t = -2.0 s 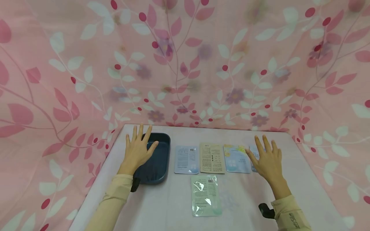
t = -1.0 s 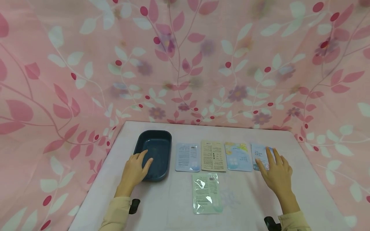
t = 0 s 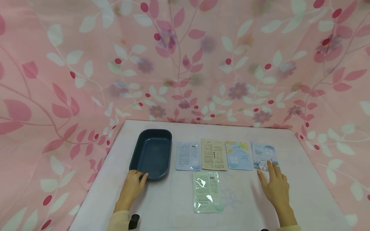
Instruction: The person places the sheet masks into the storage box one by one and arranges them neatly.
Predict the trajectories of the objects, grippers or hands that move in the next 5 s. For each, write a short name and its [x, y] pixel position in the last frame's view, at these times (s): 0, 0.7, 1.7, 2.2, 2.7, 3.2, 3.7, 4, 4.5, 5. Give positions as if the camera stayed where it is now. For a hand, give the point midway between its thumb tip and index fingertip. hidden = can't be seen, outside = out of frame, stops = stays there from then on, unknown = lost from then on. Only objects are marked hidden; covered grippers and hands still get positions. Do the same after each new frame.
pale green sheet mask packet: [208, 192] [208, 192] [208, 192] [206, 192] [205, 192] [203, 192] [204, 193] [203, 191] [198, 173] [184, 156]
right hand: [263, 168] [249, 178] [219, 197] [215, 202] [216, 204] [216, 207] [216, 206] [215, 201] [209, 182] [194, 165]

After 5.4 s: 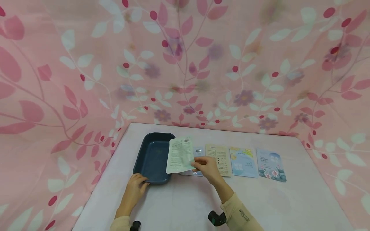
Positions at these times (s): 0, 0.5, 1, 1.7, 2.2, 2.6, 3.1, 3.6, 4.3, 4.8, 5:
pale green sheet mask packet: [180, 155] [170, 155] [165, 157] [159, 157] [157, 158] stops
right hand: [190, 163] [179, 162] [171, 162] [164, 163] [163, 164] [163, 164] [171, 159] [190, 166] [198, 175] stops

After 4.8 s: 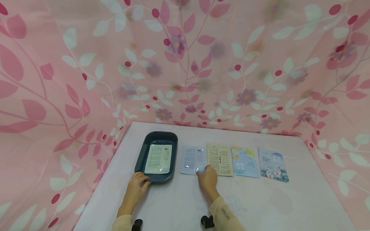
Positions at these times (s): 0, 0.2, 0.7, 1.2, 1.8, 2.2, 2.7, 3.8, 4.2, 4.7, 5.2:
lavender-blue sheet mask packet: [194, 160] [193, 160] [194, 160] [193, 157] [193, 154] [194, 152] [195, 149] [185, 146] [180, 147] [173, 151] [168, 156]
right hand: [200, 173] [200, 172] [202, 171] [203, 168] [203, 163] [203, 160] [201, 156] [190, 151] [184, 152] [178, 156] [173, 160]

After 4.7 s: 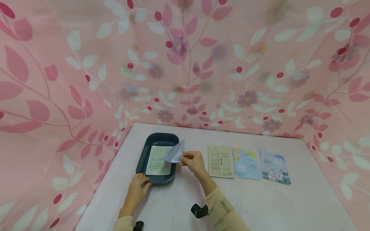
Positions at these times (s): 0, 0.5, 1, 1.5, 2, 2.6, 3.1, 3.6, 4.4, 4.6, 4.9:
lavender-blue sheet mask packet: [175, 153] [169, 157] [165, 160] [164, 161] [162, 162] [161, 162] [158, 164] stops
right hand: [179, 157] [174, 161] [173, 166] [171, 166] [169, 168] [169, 168] [169, 168] [174, 165] [197, 160] [199, 159] [205, 159]

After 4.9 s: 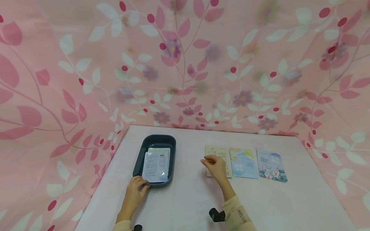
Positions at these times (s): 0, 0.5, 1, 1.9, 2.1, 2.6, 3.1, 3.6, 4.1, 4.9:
right hand: [202, 160] [211, 160] [217, 164] [225, 168] [226, 169] [226, 171] [227, 172] [226, 172] [227, 174] [228, 175]

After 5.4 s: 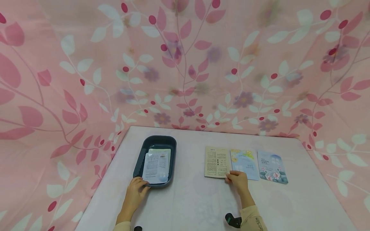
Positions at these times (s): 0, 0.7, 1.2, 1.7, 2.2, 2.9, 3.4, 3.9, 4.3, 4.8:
beige sheet mask packet: [217, 162] [214, 158] [213, 159] [209, 156] [205, 154] [198, 150] [192, 149] [183, 150] [177, 152] [172, 154]
right hand: [228, 176] [221, 167] [218, 163] [213, 158] [209, 153] [202, 148] [197, 146] [187, 147] [179, 151] [171, 153]

